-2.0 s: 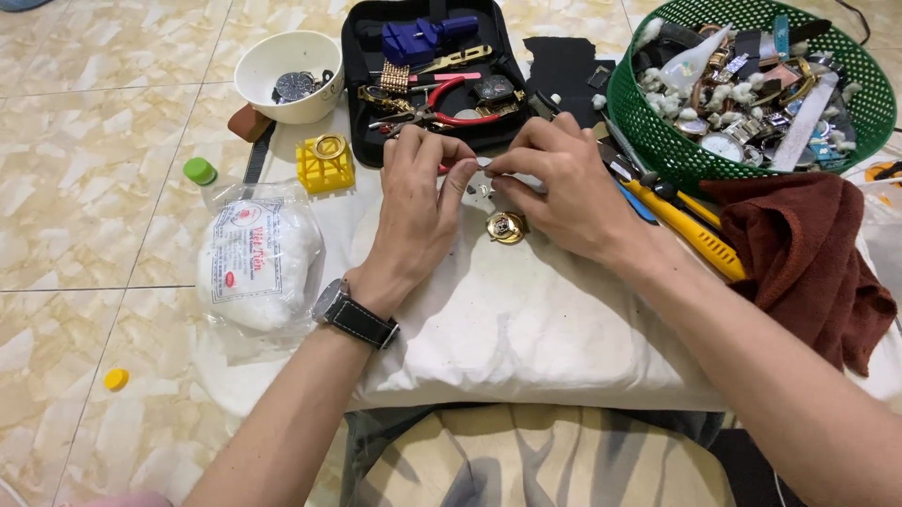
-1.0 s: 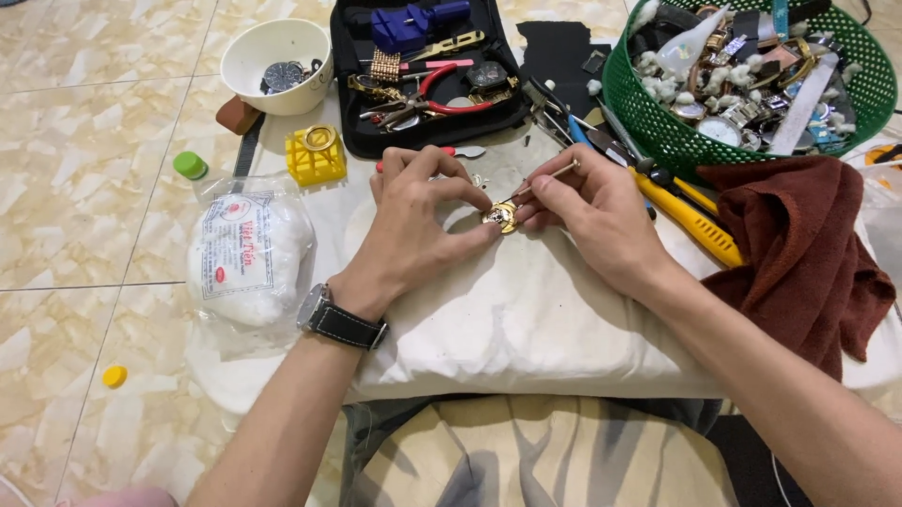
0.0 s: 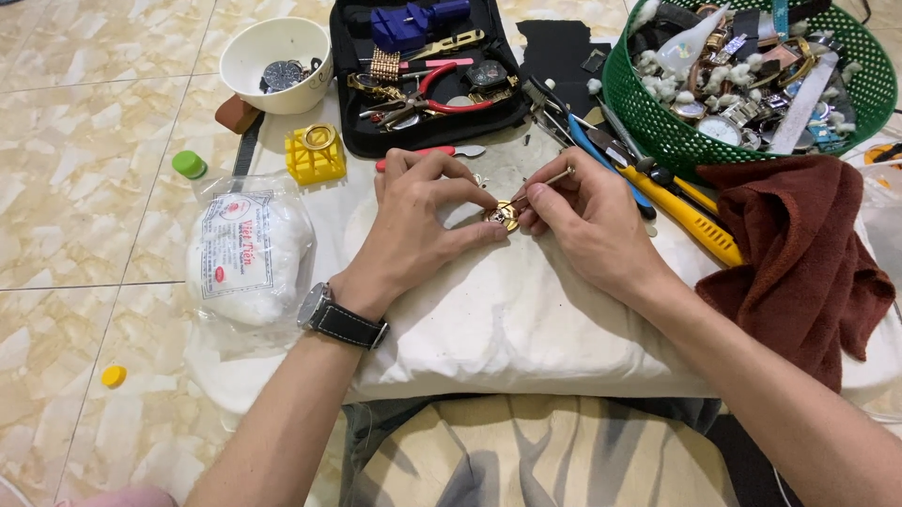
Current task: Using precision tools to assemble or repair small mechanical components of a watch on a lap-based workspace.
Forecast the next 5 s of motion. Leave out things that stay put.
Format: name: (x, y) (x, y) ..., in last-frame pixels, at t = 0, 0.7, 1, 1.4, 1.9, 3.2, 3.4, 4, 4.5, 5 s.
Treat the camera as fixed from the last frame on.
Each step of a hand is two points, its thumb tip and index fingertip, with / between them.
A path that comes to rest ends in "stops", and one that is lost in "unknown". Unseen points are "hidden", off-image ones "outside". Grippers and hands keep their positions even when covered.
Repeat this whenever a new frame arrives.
thin metal precision screwdriver: (543, 186) (540, 188) (540, 188) (536, 197) (530, 220) hidden hidden hidden hidden hidden
right hand: (534, 189)/(525, 186) (532, 194)/(522, 190) (530, 194)/(520, 189) (532, 201)/(515, 194) (524, 219)/(514, 217) (519, 221)/(504, 221) (518, 224)/(500, 223) stops

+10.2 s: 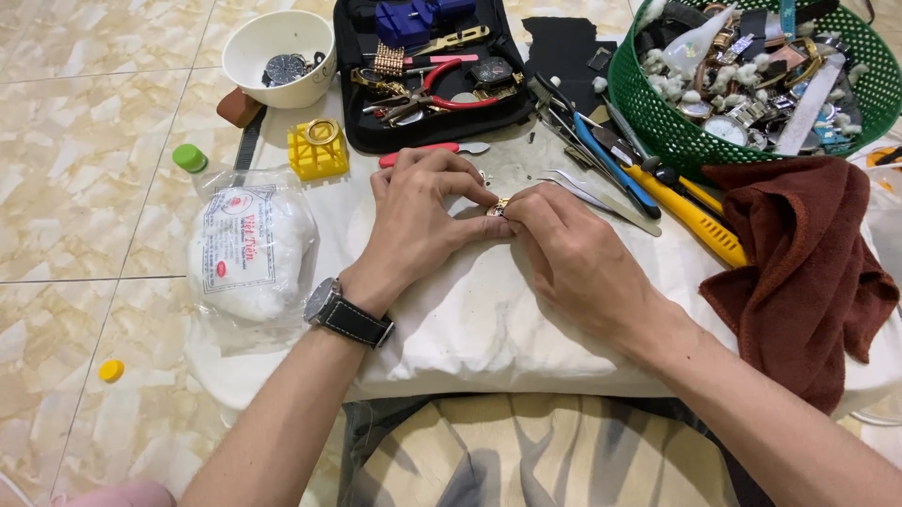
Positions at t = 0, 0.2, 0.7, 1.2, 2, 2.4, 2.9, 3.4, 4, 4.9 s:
gold watch case with movement: (498, 208) (498, 208) (507, 209) stops
thin metal precision screwdriver: hidden hidden (549, 203) (555, 184) (548, 177) (548, 175) (536, 169) (542, 168) stops
right hand: (521, 222)/(503, 225) (521, 220)/(503, 225) (535, 207)/(523, 208) (548, 189)/(537, 185) (544, 180)/(530, 182) (540, 176)/(530, 177) (531, 172)/(523, 173) (533, 172)/(525, 166) (541, 162)/(534, 165) (545, 170)/(540, 167)

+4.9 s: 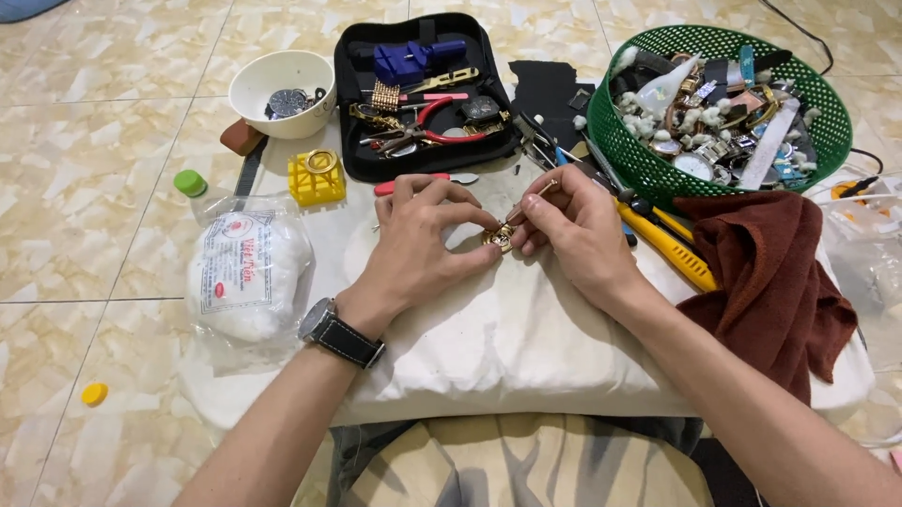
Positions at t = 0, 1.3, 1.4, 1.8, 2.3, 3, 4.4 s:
left hand: (496, 252)/(493, 232) (489, 247)/(487, 222) (487, 250)/(487, 226) (492, 248)/(484, 228) (477, 241)/(493, 213) (479, 232)/(483, 227) (478, 226)/(482, 225)

